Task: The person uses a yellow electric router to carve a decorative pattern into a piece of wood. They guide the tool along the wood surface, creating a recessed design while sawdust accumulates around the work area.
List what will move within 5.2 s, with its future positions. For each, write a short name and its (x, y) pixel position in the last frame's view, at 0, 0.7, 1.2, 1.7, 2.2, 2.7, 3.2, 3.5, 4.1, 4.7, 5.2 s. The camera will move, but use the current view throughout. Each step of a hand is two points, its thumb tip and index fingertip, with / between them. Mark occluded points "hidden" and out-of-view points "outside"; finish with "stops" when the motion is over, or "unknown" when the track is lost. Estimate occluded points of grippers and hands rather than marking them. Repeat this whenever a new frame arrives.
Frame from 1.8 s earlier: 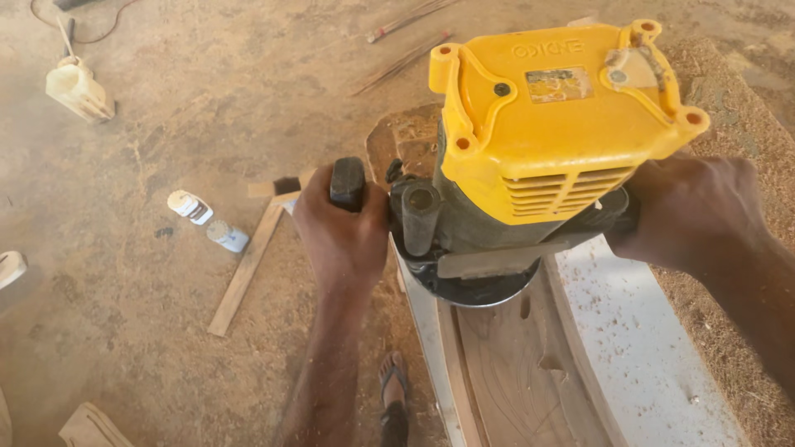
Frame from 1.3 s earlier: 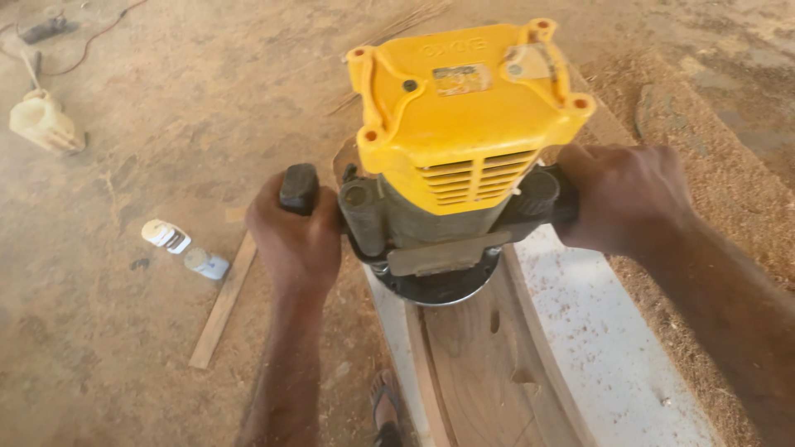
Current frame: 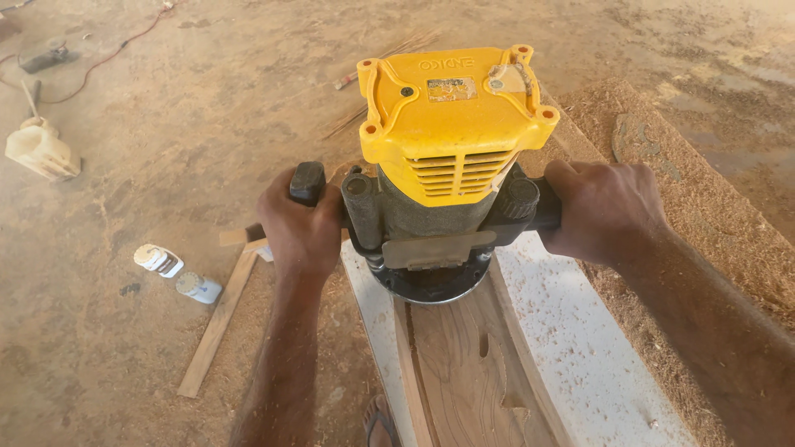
yellow electric router: (447, 176) (462, 173) (479, 169) (483, 174) (495, 175) (495, 180) (502, 181) (494, 182) (476, 181) (466, 199) (464, 221)
left hand: (330, 187)/(321, 201) (338, 180)/(334, 188) (357, 171)/(352, 181) (365, 172)/(358, 182) (371, 172)/(366, 181) (373, 175)/(367, 181) (378, 175)/(373, 178) (373, 178)/(369, 180) (354, 188)/(351, 197) (335, 212)/(331, 221) (332, 234)/(329, 242)
right hand: (550, 220)/(559, 198) (555, 221)/(559, 197) (566, 223)/(574, 203) (574, 233)/(583, 212) (579, 235)/(594, 223) (576, 234)/(592, 225) (583, 243)/(597, 232) (573, 244)/(585, 229) (561, 234)/(574, 217) (552, 234)/(547, 203) (561, 237)/(563, 229)

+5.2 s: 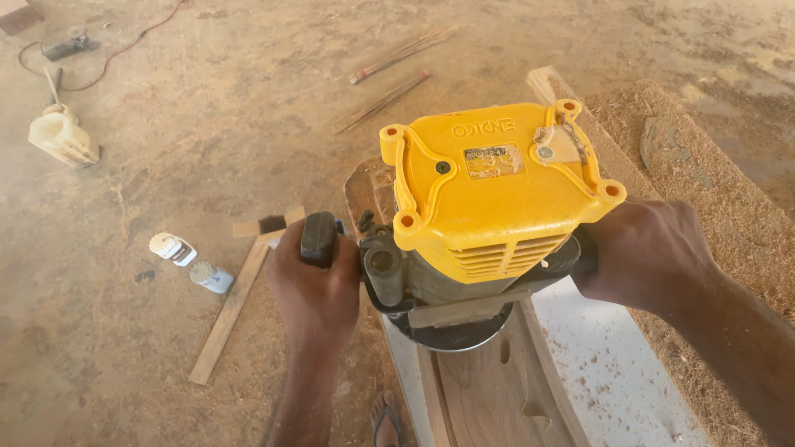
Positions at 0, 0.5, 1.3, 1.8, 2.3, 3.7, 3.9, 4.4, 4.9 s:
yellow electric router: (482, 233) (473, 230) (427, 208) (434, 201) (443, 197) (477, 197) (479, 198) (484, 199) (488, 201)
left hand: (340, 241)/(337, 249) (333, 242)/(331, 249) (318, 223)/(304, 242) (327, 214)/(318, 233) (336, 205)/(327, 224) (359, 190)/(355, 198) (363, 189)/(358, 196) (366, 186)/(360, 193) (370, 188)/(365, 196)
right hand: (587, 255)/(591, 246) (587, 252)/(586, 249) (558, 243)/(561, 223) (560, 243)/(565, 225) (561, 235)/(571, 226) (574, 248)/(585, 232) (576, 252)/(589, 236) (582, 261)/(596, 242) (584, 266)/(597, 245)

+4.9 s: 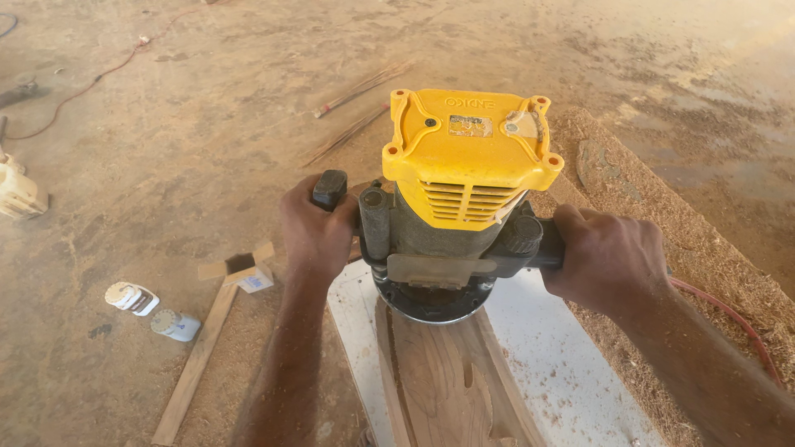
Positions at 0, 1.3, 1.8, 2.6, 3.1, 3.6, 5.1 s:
yellow electric router: (460, 204) (472, 201) (514, 233) (511, 198) (513, 207) (528, 229) (581, 282)
left hand: (347, 200)/(343, 208) (367, 195)/(362, 193) (390, 217)/(382, 215) (385, 192)/(377, 196) (385, 200)/(374, 205) (392, 217)/(382, 218) (406, 263)/(397, 259)
right hand: (553, 258)/(562, 238) (566, 253)/(570, 239) (599, 293)/(614, 285) (591, 267)/(607, 258) (590, 273)/(608, 266) (602, 292)/(626, 289) (647, 350)/(658, 332)

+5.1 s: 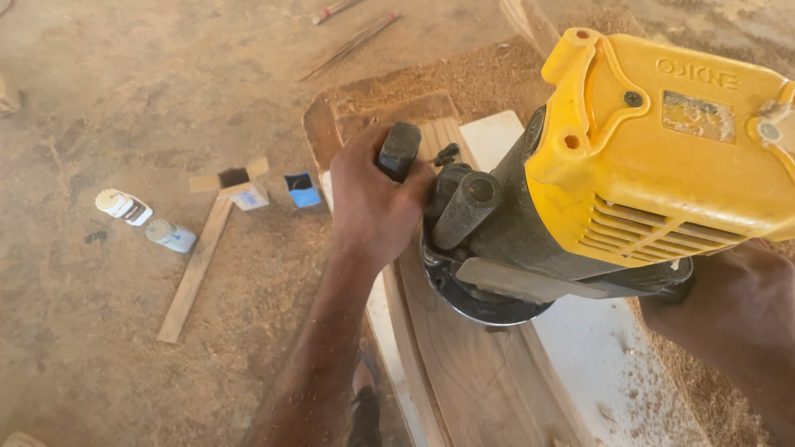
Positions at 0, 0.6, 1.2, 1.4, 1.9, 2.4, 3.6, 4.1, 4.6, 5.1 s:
yellow electric router: (596, 199) (613, 214) (623, 227) (621, 239) (620, 210) (594, 146) (545, 87) (508, 94) (483, 108) (478, 111)
left hand: (416, 163)/(407, 161) (423, 173)/(415, 158) (440, 190)/(434, 173) (447, 200)/(440, 181) (454, 174)/(443, 163) (429, 120)/(416, 122) (408, 69)/(395, 73) (356, 89)/(348, 88) (328, 112)/(321, 124) (322, 117)/(316, 119)
right hand: (645, 273)/(660, 257) (655, 291)/(669, 270) (666, 310)/(675, 287) (669, 310)/(677, 286) (668, 293)/(675, 267) (642, 230)/(668, 216) (597, 167)/(625, 156) (565, 168)/(581, 138) (552, 165)/(551, 124) (542, 163)/(547, 132)

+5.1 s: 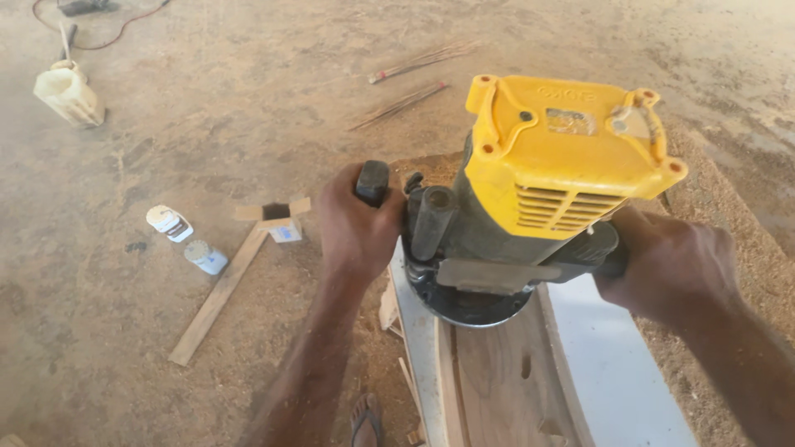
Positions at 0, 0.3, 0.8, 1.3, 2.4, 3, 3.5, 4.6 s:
yellow electric router: (539, 205) (560, 198) (552, 201) (543, 232) (549, 249) (529, 259) (528, 268) (554, 262)
left hand: (390, 192)/(383, 192) (414, 180)/(405, 170) (398, 186)/(391, 186) (398, 209)/(389, 204) (386, 231)/(379, 229) (359, 246)/(352, 250) (356, 256)/(348, 261) (384, 235)/(374, 236)
right hand: (596, 260)/(603, 230) (615, 266)/(627, 235) (603, 260)/(616, 237) (605, 276)/(614, 259) (611, 295)/(626, 276) (603, 291)/(610, 272) (604, 298)/(609, 270) (618, 319)/(632, 295)

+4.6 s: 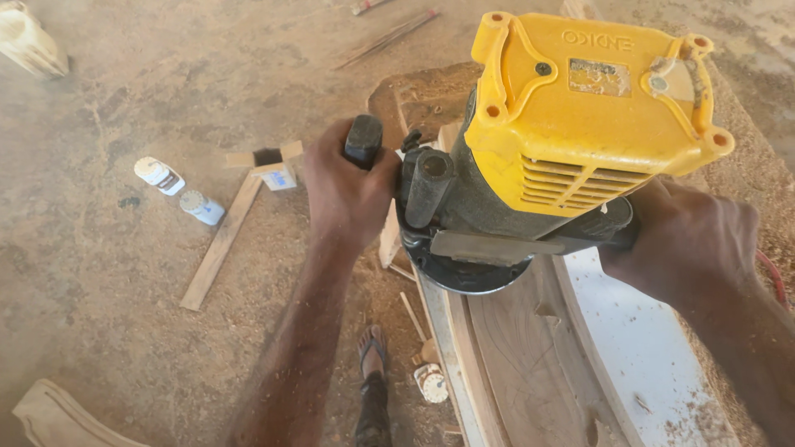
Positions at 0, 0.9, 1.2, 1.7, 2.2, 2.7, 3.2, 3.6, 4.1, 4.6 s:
yellow electric router: (551, 169) (577, 181) (580, 183) (579, 157) (564, 160) (588, 175) (577, 146) (549, 140) (565, 166) (594, 169)
left hand: (383, 151)/(374, 154) (417, 141)/(402, 141) (422, 139)/(404, 142) (411, 138)/(394, 143) (406, 143)/(395, 143) (430, 137)/(418, 137) (411, 131)/(397, 135) (382, 142)/(374, 146) (427, 131)/(418, 129) (444, 127)/(427, 118)
right hand: (609, 224)/(625, 200) (621, 256)/(664, 267) (624, 260)/(671, 280) (620, 250)/(647, 218) (622, 244)/(644, 238) (622, 255)/(659, 265) (619, 234)/(646, 211) (599, 213)/(624, 192) (615, 256)/(661, 271) (628, 273)/(672, 288)

